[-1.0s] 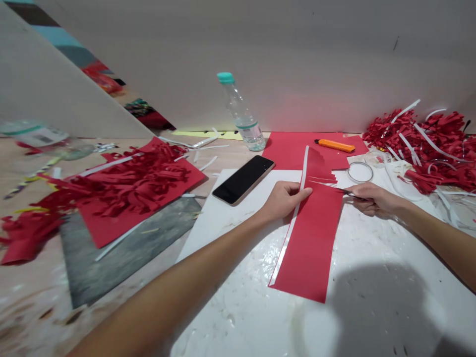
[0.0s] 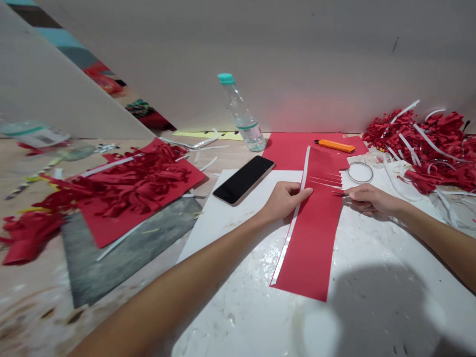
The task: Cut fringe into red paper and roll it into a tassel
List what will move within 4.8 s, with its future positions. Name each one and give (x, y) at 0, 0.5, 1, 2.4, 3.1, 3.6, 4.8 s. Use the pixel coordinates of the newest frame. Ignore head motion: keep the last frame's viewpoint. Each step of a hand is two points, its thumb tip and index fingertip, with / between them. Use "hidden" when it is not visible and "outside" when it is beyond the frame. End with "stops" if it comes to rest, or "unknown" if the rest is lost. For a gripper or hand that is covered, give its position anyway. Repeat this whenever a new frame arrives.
red paper strip with white tape edge: (315, 223) (314, 225) (316, 227) (323, 231) (325, 235) stops
left hand: (315, 190)/(306, 203) (317, 192)/(308, 205) (317, 192)/(310, 205) (325, 198)/(317, 211) (327, 199)/(321, 211) (330, 201)/(324, 213) (330, 204)/(317, 218)
right hand: (348, 196)/(349, 205) (345, 196)/(361, 203) (345, 196)/(361, 202) (340, 198)/(347, 208) (337, 199)/(339, 210) (338, 200)/(336, 210) (338, 199)/(342, 210)

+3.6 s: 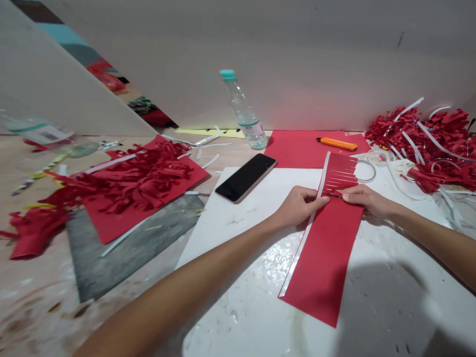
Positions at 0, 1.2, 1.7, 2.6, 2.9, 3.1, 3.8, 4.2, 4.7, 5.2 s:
red paper strip with white tape edge: (328, 234) (329, 232) (315, 214) (316, 214) (316, 214) (316, 214) (317, 215) (317, 216) stops
small metal scissors: (341, 193) (341, 192) (351, 189) (349, 194) (348, 194) (348, 194) (347, 194) (345, 194) stops
left hand: (332, 199)/(326, 211) (333, 202)/(319, 216) (317, 187)/(312, 196) (319, 188)/(311, 200) (318, 188)/(311, 200) (319, 188)/(308, 201) (319, 189)/(310, 202) (318, 190)/(314, 201) stops
right hand: (341, 199)/(338, 208) (341, 197)/(345, 208) (354, 188)/(349, 198) (351, 196)/(351, 205) (351, 196)/(353, 205) (351, 197)/(357, 206) (347, 195)/(364, 203) (346, 195)/(364, 202) (344, 195)/(362, 202) (341, 194)/(358, 202)

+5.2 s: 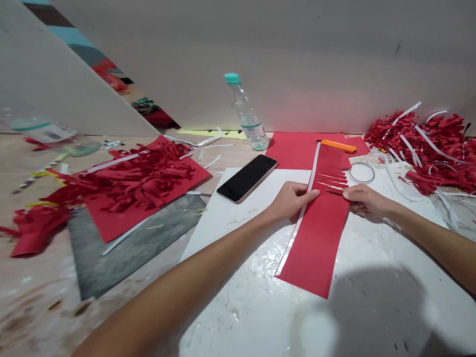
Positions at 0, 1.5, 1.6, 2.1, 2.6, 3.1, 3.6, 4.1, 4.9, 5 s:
red paper strip with white tape edge: (321, 218) (327, 225) (327, 225) (328, 226) (327, 223) (317, 209) stops
left hand: (321, 193)/(317, 203) (330, 197)/(316, 211) (331, 197)/(313, 211) (332, 199)/(320, 213) (329, 199)/(310, 212) (319, 190)/(312, 200) (318, 190)/(310, 202) stops
right hand: (341, 195)/(357, 202) (340, 197)/(345, 209) (340, 197)/(345, 209) (339, 198)/(344, 210) (341, 194)/(349, 205) (354, 192)/(347, 202) (351, 197)/(360, 206) (351, 197)/(363, 204) (345, 195)/(363, 203) (345, 195)/(362, 203)

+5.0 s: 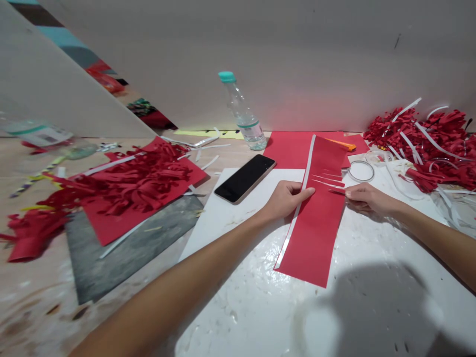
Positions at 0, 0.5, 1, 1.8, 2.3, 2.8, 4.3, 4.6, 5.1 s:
red paper strip with white tape edge: (318, 210) (321, 213) (322, 214) (327, 220) (328, 222) (328, 222) (316, 202) stops
left hand: (318, 190)/(307, 203) (320, 193)/(316, 203) (322, 195)/(316, 204) (327, 198)/(318, 211) (330, 200)/(323, 212) (330, 201)/(320, 214) (315, 189)/(305, 202) stops
right hand: (344, 194)/(362, 203) (342, 195)/(360, 203) (342, 195)/(359, 203) (339, 198)/(348, 209) (338, 199)/(349, 210) (338, 198)/(349, 209) (347, 193)/(361, 201) stops

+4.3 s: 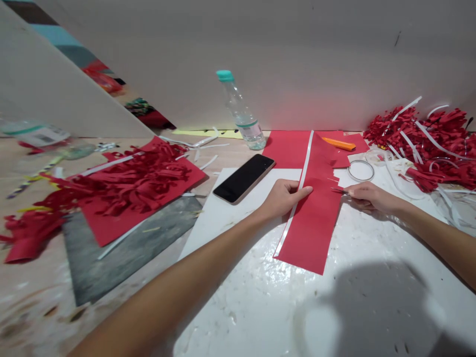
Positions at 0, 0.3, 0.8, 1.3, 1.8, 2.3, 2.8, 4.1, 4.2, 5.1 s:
red paper strip with white tape edge: (315, 202) (316, 203) (317, 202) (316, 202) (316, 203) (317, 204) (320, 204) (328, 215) stops
left hand: (315, 189)/(304, 202) (315, 189)/(306, 201) (314, 189)/(304, 202) (314, 189)/(306, 202) (316, 189)/(306, 202) (315, 189)/(306, 202) (317, 192)/(308, 204) (326, 199)/(314, 213) (326, 199)/(312, 213) (329, 201)/(316, 215)
right hand: (347, 193)/(361, 201) (347, 194)/(361, 201) (346, 194)/(362, 200) (346, 194)/(361, 201) (346, 194)/(360, 201) (346, 194)/(362, 202) (343, 193)/(361, 201) (339, 197)/(354, 205) (339, 197)/(354, 205) (338, 200)/(351, 211)

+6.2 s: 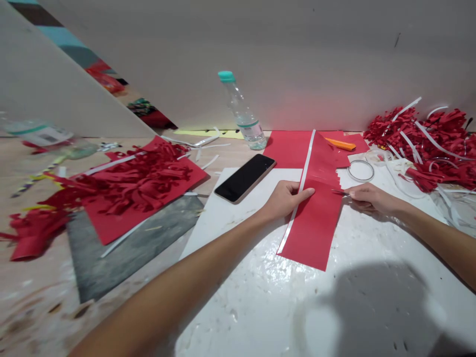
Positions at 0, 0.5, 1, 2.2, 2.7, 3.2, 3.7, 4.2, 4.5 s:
red paper strip with white tape edge: (318, 199) (318, 199) (317, 200) (320, 200) (324, 205) (325, 208) (328, 209) (331, 211) (331, 212)
left hand: (317, 191)/(310, 201) (316, 191)/(308, 202) (316, 191)/(308, 203) (317, 192)/(307, 205) (321, 195)/(313, 206) (324, 196)/(318, 207) (327, 198)/(320, 209) (329, 201)/(321, 212) (330, 201)/(321, 212)
right hand: (348, 196)/(357, 205) (347, 196)/(354, 206) (347, 196)/(359, 205) (343, 195)/(362, 203) (343, 195)/(362, 204) (341, 196)/(359, 204) (340, 197)/(354, 207) (339, 199)/(347, 210) (338, 199)/(346, 210)

